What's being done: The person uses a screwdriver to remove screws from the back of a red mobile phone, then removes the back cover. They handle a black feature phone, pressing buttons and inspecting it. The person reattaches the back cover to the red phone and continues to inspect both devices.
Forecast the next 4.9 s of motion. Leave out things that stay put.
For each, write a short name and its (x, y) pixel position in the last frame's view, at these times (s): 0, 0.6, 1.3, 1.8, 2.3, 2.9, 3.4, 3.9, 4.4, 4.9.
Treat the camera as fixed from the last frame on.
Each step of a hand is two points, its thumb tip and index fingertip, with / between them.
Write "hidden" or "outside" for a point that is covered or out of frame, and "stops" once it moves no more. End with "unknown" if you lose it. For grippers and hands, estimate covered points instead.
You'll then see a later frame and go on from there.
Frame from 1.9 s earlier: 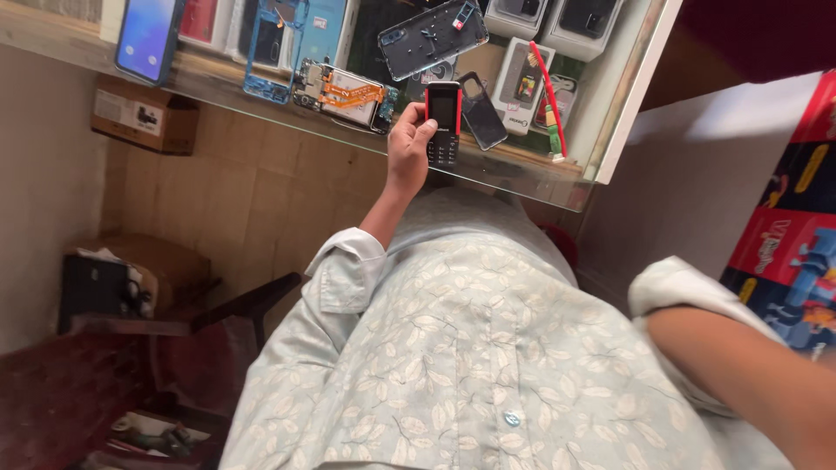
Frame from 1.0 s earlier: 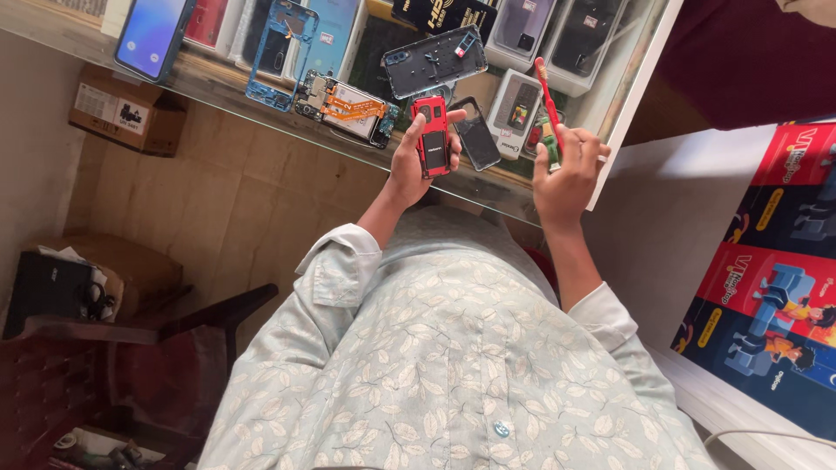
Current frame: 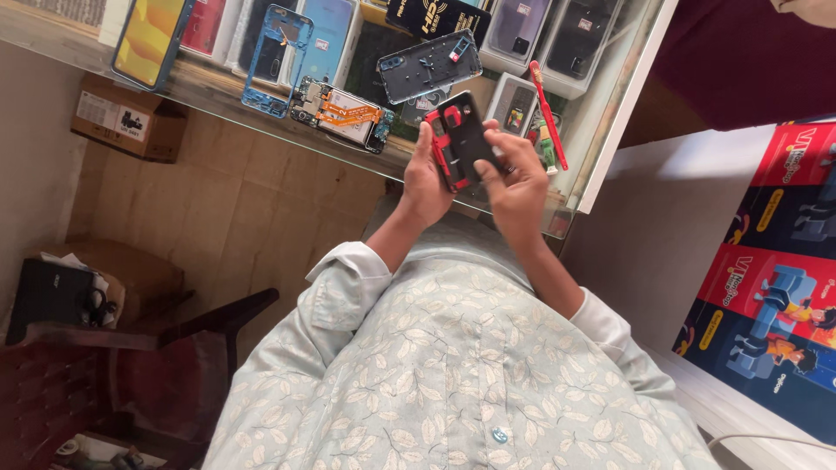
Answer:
red and black feature phone: (445, 151) (463, 151) (487, 171) (495, 186) (492, 169) (498, 170) (499, 172) (498, 162) (502, 172) (489, 182)
small black phone back cover: (472, 136) (467, 152) (487, 176) (495, 190) (489, 176) hidden hidden hidden (502, 174) (493, 173)
left hand: (419, 121)/(472, 114) (457, 137)/(488, 122) (486, 174)/(491, 156) (508, 202)/(505, 171) (464, 168)/(484, 150) (482, 164)/(480, 153) (489, 169)/(488, 155) (464, 149)/(468, 138) (479, 144)/(486, 133) (482, 153)/(485, 154)
right hand: (479, 164)/(492, 132) (469, 183)/(485, 152) (497, 188)/(513, 166) (505, 198)/(519, 173) (507, 190)/(522, 164) (496, 181)/(518, 163) (490, 177)/(511, 162) (522, 183)/(540, 165) (516, 166)/(526, 137) (496, 194)/(510, 172)

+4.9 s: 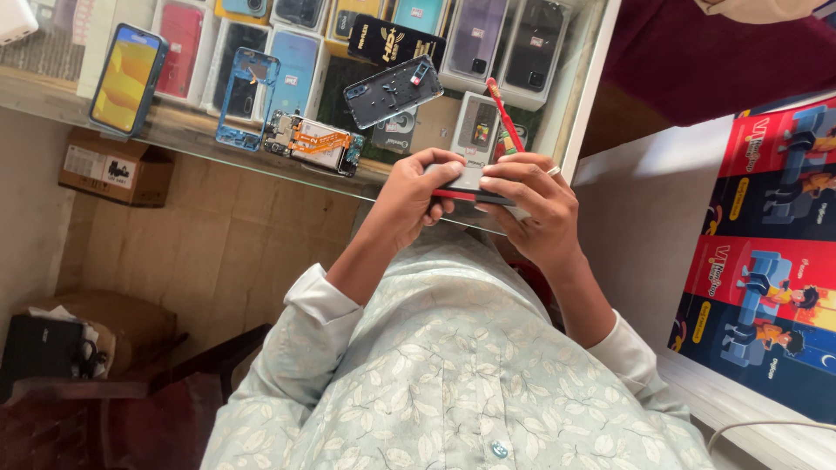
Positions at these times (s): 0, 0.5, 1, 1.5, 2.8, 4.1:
red and black feature phone: (468, 193) (469, 188) (477, 167) (468, 184) (550, 162) (436, 151)
left hand: (457, 166)/(461, 167) (453, 167)/(461, 168) (434, 144)/(452, 169) (441, 149)/(456, 171) (430, 181)/(432, 177) (446, 142)/(421, 114)
right hand: (475, 204)/(485, 180) (487, 200)/(496, 174) (496, 182)/(499, 161) (489, 193)/(466, 195) (582, 132)/(533, 153) (466, 188)/(465, 179)

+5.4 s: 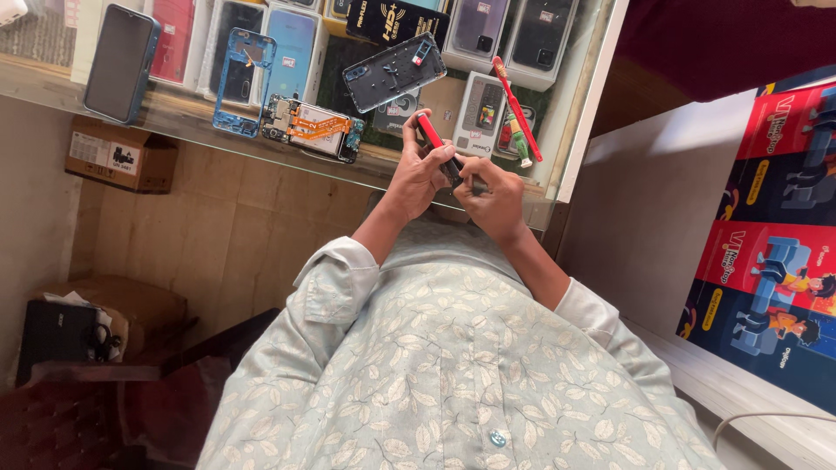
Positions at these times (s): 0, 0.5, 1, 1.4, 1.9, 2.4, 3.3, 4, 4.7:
red and black feature phone: (440, 149) (425, 155) (454, 154) (474, 155) (390, 123) (422, 101) (459, 52) (473, 8) outside
phone battery with white label: hidden (430, 166) (452, 175) (468, 188) (486, 203) (486, 161) (486, 52) hidden hidden
left hand: (449, 149)/(427, 113) (422, 156)/(428, 111) (431, 133)/(470, 127) (475, 162)/(478, 134) (349, 100)/(399, 84) (396, 67)/(441, 74) (437, 18)/(484, 30) outside outside
right hand: (465, 176)/(467, 168) (506, 149)/(506, 139) (461, 159)/(461, 137) (482, 152)/(467, 142) (474, 179)/(468, 162) (440, 168)/(441, 107) (457, 62)/(453, 19) (464, 6)/outside outside

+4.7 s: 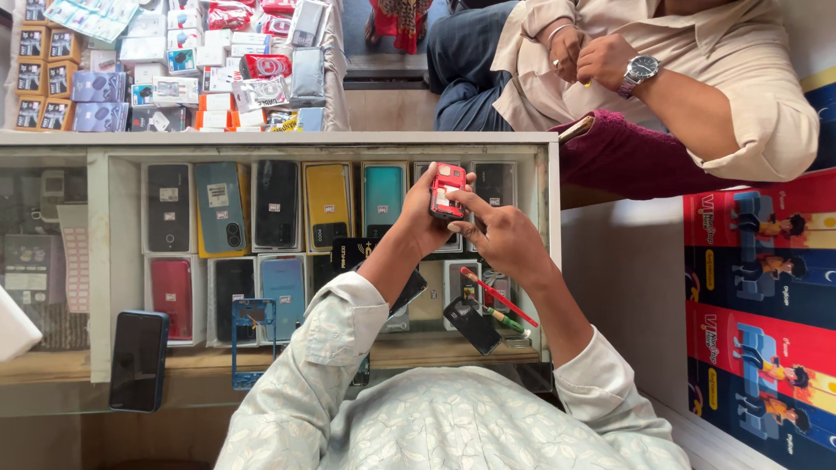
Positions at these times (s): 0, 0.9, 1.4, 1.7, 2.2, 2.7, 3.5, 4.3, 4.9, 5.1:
red and black feature phone: (448, 191) (447, 193) (445, 195) (480, 220) (363, 234) (332, 238) (336, 234) (339, 209) (353, 240) (367, 242)
left hand: (431, 163)/(468, 172) (439, 193)/(455, 181) (451, 215)/(449, 176) (466, 246)/(488, 206) (357, 239)/(365, 212) (313, 243)/(333, 221) (308, 235)/(337, 214) (316, 204)/(347, 189) (331, 237)/(359, 223) (344, 237)/(377, 228)
right hand: (449, 227)/(449, 194) (453, 242)/(460, 204) (486, 219)/(486, 213) (490, 210)/(466, 205) (535, 187)/(465, 169) (531, 176)/(453, 157) (496, 190)/(441, 193) (529, 170)/(495, 181) (437, 260)/(421, 265) (567, 208)/(569, 193)

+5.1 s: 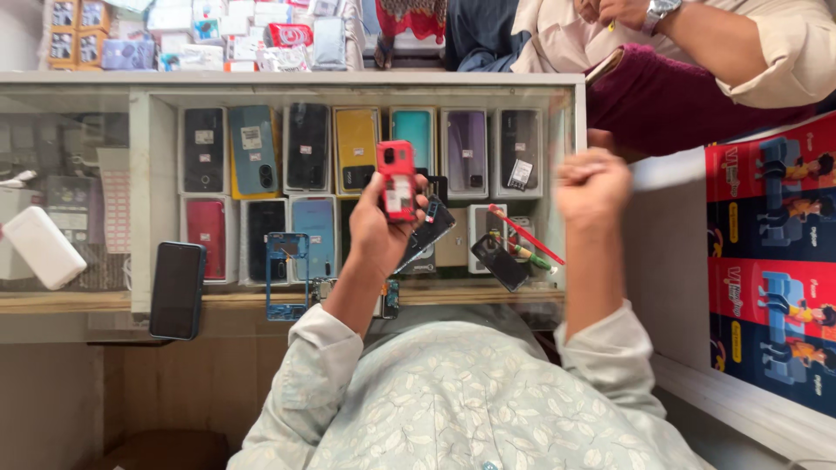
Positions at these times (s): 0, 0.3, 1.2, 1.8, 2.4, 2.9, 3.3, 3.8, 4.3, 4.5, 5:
red and black feature phone: (397, 180) (414, 189) (423, 185) (428, 157) (432, 174) (448, 186) (445, 198) (470, 198) (485, 192) stops
left hand: (375, 174)/(407, 167) (391, 183)/(424, 179) (405, 182)/(431, 172) (409, 153)/(436, 145) (426, 182)/(436, 161) (437, 183)/(452, 174) (422, 192)/(452, 184) (445, 190)/(478, 186) (468, 205)/(479, 176) (472, 211)/(482, 180) (474, 213)/(480, 184)
right hand: (594, 147)/(596, 132) (527, 187)/(535, 161) (562, 139)/(502, 135) (553, 118)/(478, 111) (496, 154)/(479, 164) (492, 169)/(476, 172) (514, 189)/(506, 166) (520, 189)/(519, 183) (500, 202)/(498, 198) (514, 190)/(512, 188) (497, 205)/(499, 199)

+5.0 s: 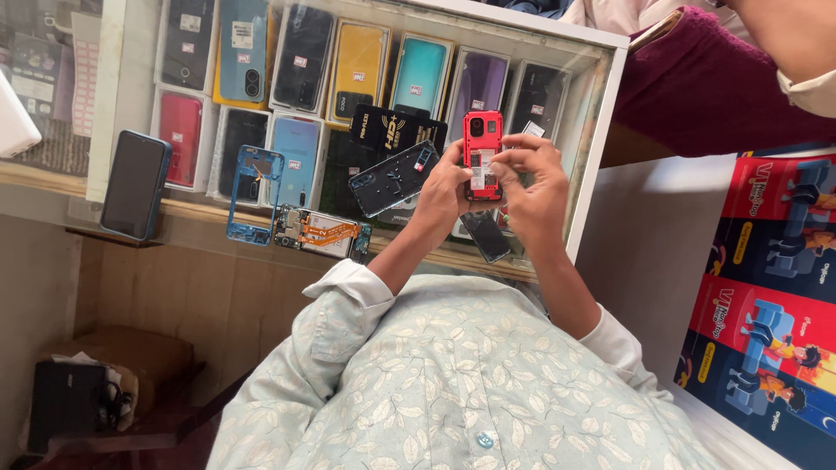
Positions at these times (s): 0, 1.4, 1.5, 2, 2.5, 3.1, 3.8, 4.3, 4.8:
red and black feature phone: (483, 155) (489, 155) (490, 156) (490, 161) (496, 162) (489, 163) (499, 166) (509, 161) (510, 163)
left hand: (467, 171)/(482, 141) (473, 175)/(483, 138) (473, 176)/(483, 138) (479, 173)/(489, 140) (482, 176)/(494, 144) (471, 180)/(485, 146) (295, 145)/(277, 125) (169, 202)/(93, 203) (178, 202)/(133, 182)
right hand: (492, 165)/(495, 159) (487, 160)/(501, 142) (487, 160)/(501, 143) (489, 163)/(498, 139) (497, 155)/(500, 137) (481, 167)/(493, 136) (501, 164)/(501, 142) (511, 160)/(512, 141) (512, 161)/(513, 142)

